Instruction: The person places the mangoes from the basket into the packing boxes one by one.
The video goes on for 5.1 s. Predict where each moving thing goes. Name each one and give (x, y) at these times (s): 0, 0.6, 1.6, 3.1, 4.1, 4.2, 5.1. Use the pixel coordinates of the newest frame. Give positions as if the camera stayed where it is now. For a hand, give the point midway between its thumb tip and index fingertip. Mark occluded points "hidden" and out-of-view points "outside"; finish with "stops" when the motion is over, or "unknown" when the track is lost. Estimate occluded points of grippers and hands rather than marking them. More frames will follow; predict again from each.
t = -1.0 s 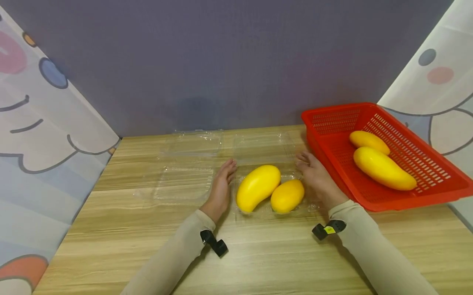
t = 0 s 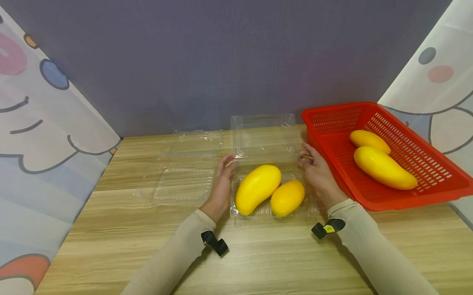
left hand: (232, 160) (232, 159) (229, 151) (230, 202) (228, 199) (228, 201) (235, 205)
right hand: (306, 151) (304, 152) (320, 145) (310, 200) stops

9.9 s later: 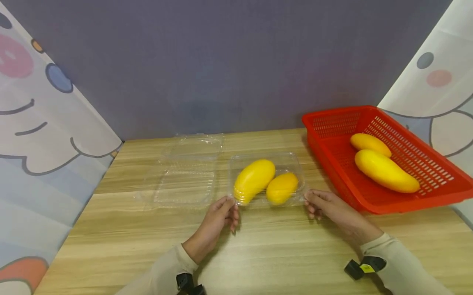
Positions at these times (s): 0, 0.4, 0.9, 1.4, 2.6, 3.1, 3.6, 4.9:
clear plastic box with two mangoes: (266, 179) (267, 179) (267, 179) (266, 179) (265, 179) (265, 178) (266, 172) (267, 153)
left hand: (235, 208) (235, 209) (235, 209) (235, 209) (252, 200) (254, 196) (255, 188) (257, 164)
right hand: (308, 205) (309, 205) (309, 205) (309, 204) (286, 196) (286, 194) (285, 187) (285, 164)

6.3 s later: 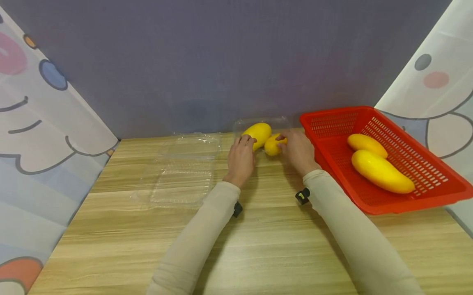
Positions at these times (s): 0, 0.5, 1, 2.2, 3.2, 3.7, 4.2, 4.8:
clear plastic clamshell box: (184, 172) (184, 172) (184, 172) (184, 172) (197, 173) (207, 173) (209, 172) (210, 171)
left hand: (253, 146) (254, 146) (260, 156) (139, 163) (157, 167) (166, 169) (170, 169) (171, 169)
right hand: (280, 143) (279, 140) (276, 161) (269, 211) (270, 211) unknown

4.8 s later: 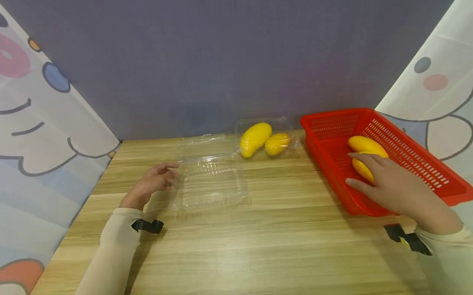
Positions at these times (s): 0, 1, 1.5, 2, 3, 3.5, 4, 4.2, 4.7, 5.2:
clear plastic clamshell box: (211, 173) (211, 173) (211, 173) (212, 172) (215, 182) stops
large yellow mango: (379, 174) (379, 172) (374, 174) (374, 167) (375, 151) (347, 149) (335, 153) (322, 155) (273, 162) (236, 169)
left hand: (172, 170) (172, 171) (173, 169) (175, 168) (178, 178) stops
right hand: (351, 171) (388, 171) (385, 178) unknown

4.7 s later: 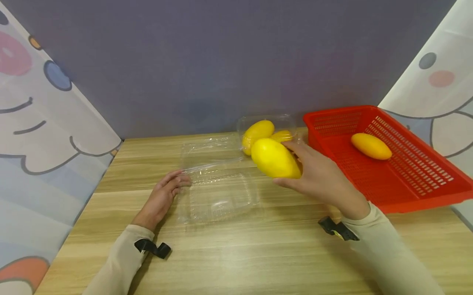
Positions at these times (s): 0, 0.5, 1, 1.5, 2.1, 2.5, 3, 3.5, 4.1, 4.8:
large yellow mango: (276, 160) (239, 167) (220, 176) (218, 186) (219, 193) (222, 194) (222, 194) (220, 193) (215, 194) (206, 198)
right hand: (279, 163) (240, 170) (221, 180) (218, 190) (218, 191) (227, 196) (230, 200) (224, 200) (218, 200) (209, 205)

